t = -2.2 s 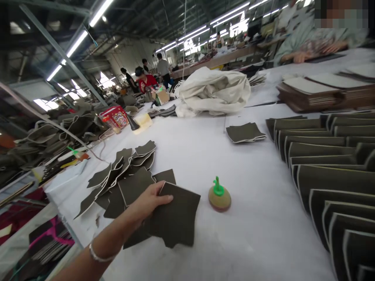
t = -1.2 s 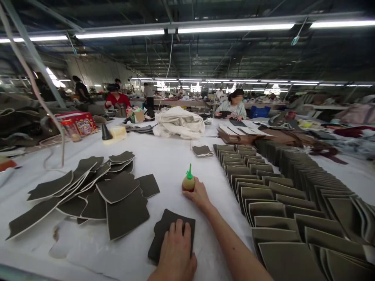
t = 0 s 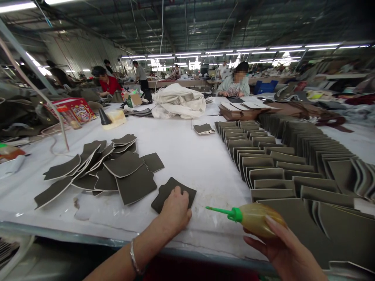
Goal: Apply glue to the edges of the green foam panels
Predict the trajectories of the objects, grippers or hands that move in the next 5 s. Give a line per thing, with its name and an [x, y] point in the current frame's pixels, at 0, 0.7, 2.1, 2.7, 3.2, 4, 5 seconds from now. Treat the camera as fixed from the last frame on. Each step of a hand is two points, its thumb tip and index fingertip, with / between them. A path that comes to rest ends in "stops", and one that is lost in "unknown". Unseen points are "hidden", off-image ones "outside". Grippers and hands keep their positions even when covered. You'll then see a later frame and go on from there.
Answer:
glue bottle with green nozzle: [258, 220] [250, 214] [226, 205] [223, 204] [225, 206] [222, 217] [226, 213]
left hand: [187, 210]/[186, 202] [184, 201]/[193, 195] stops
right hand: [266, 214]/[257, 207] [244, 213]/[256, 198] [219, 209]/[223, 191] [215, 208]/[215, 193] [218, 210]/[220, 194] [217, 223]/[219, 202] [221, 223]/[224, 205]

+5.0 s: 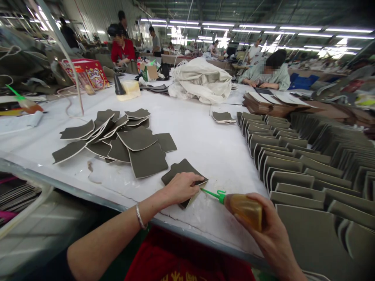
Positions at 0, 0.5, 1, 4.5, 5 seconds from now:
glue bottle with green nozzle: [242, 209] [241, 212] [252, 214] hidden hidden
dark green foam panel: [184, 180] [184, 181] [184, 180] [226, 116] [226, 116]
dark green foam panel: [166, 142] [166, 142] [166, 142] [187, 130] [207, 210]
left hand: [194, 187]/[206, 180] [196, 187]/[206, 181] [196, 187]/[206, 180] [179, 128]/[184, 129] [218, 202]/[219, 190]
right hand: [237, 219]/[245, 201] [238, 213]/[247, 197] [253, 215]/[252, 199] unknown

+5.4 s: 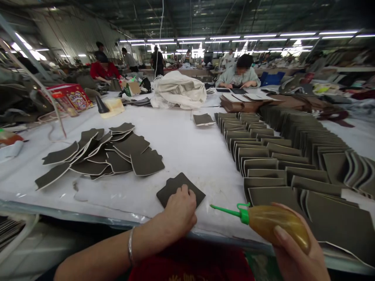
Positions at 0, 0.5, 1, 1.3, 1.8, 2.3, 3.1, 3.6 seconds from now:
glue bottle with green nozzle: hidden [245, 207] [232, 201] [233, 200] [233, 206] [233, 209] [231, 215] [234, 200]
dark green foam panel: [180, 194] [176, 188] stops
left hand: [189, 212]/[191, 199] [189, 191]/[197, 188] [190, 191]/[197, 185] [191, 191]/[199, 189] [192, 193]/[199, 187] stops

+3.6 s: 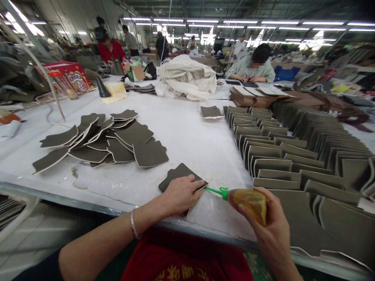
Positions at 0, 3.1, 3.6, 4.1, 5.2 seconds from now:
glue bottle with green nozzle: [246, 203] hidden hidden [287, 219] [257, 208]
dark green foam panel: [183, 184] [213, 113] stops
dark green foam panel: [151, 153] [154, 151] [185, 181] [180, 190] [175, 173]
left hand: [199, 190]/[205, 183] [167, 159]/[157, 146] [187, 206]/[198, 194] [170, 196]/[183, 196] [180, 190]/[183, 185]

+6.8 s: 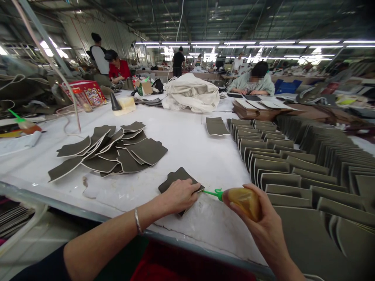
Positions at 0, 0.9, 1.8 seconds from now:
glue bottle with green nozzle: [241, 202] [233, 218] [232, 214]
right hand: [233, 203]/[242, 188] [226, 225]/[234, 206] [227, 219]/[235, 202]

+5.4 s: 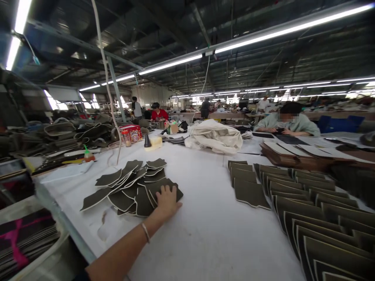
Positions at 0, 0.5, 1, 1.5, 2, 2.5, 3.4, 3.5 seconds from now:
dark green foam panel: [165, 191] [181, 242] [203, 270] [193, 253] [187, 254] [184, 252] stops
left hand: [184, 203]/[179, 188] [208, 251]/[211, 243] outside/[200, 272] [204, 267]/[210, 263] [203, 261]/[220, 258] [205, 263]/[220, 256] [201, 264]/[218, 257] [200, 264]/[218, 257]

